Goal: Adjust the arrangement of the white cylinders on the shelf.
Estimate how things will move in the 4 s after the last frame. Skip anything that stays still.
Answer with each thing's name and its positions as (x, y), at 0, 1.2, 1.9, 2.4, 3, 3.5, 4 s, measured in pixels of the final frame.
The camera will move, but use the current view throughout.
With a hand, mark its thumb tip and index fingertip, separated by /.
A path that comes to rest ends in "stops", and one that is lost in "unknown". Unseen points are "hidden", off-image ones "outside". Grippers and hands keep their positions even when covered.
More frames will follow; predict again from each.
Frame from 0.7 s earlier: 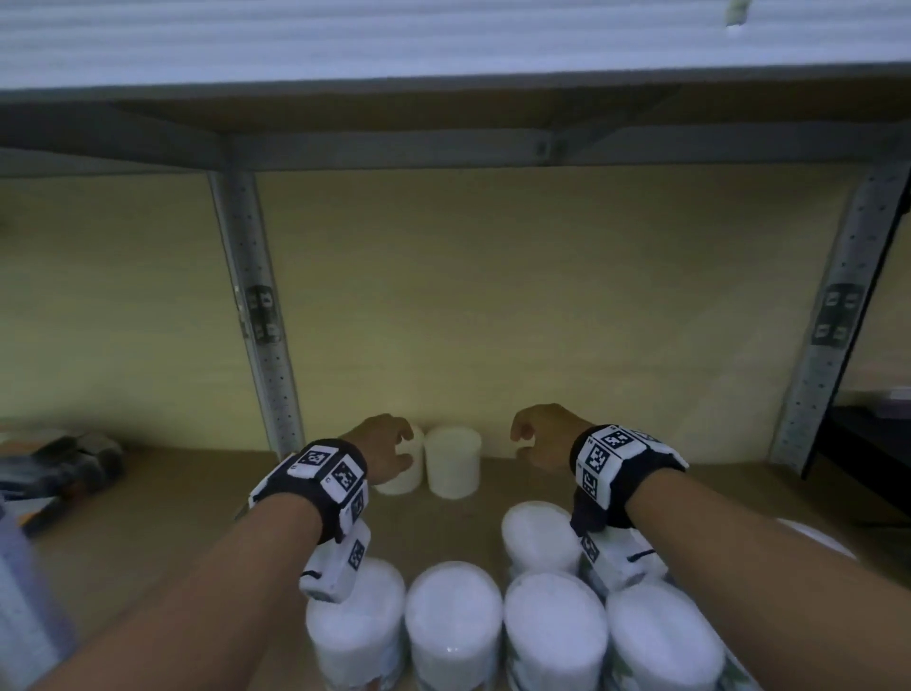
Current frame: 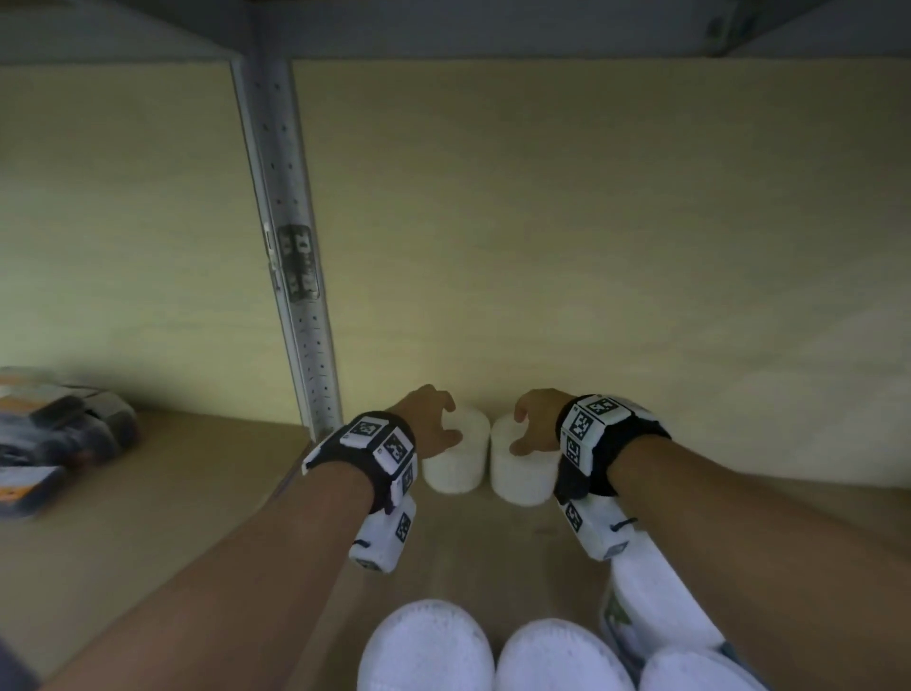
right hand: (505, 438)/(526, 417) (517, 429)/(513, 409) (533, 438)/(507, 418) (518, 446)/(523, 414) (512, 444)/(528, 417) (533, 431)/(511, 412) (517, 444)/(531, 416)

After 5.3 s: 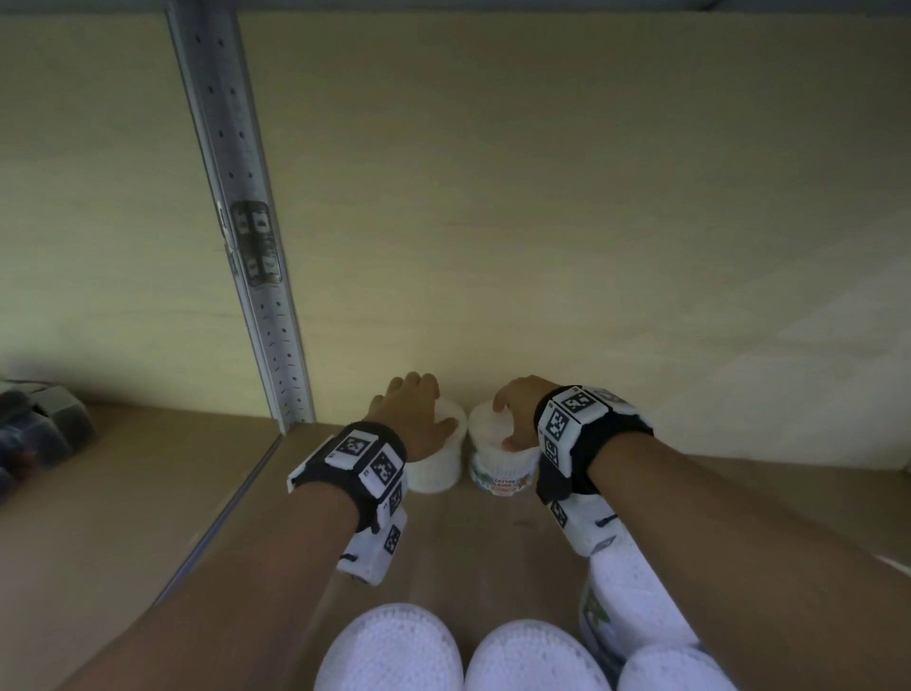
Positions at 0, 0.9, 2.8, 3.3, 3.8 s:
white cylindrical container: (436, 450) (438, 445) (437, 440) (431, 471) (425, 542)
white cylindrical container: (503, 450) (502, 449) hidden hidden (508, 561)
left hand: (453, 419)/(436, 399) (450, 413)/(436, 397) (426, 418)/(447, 397) (428, 450)/(448, 422) (418, 526)/(447, 480)

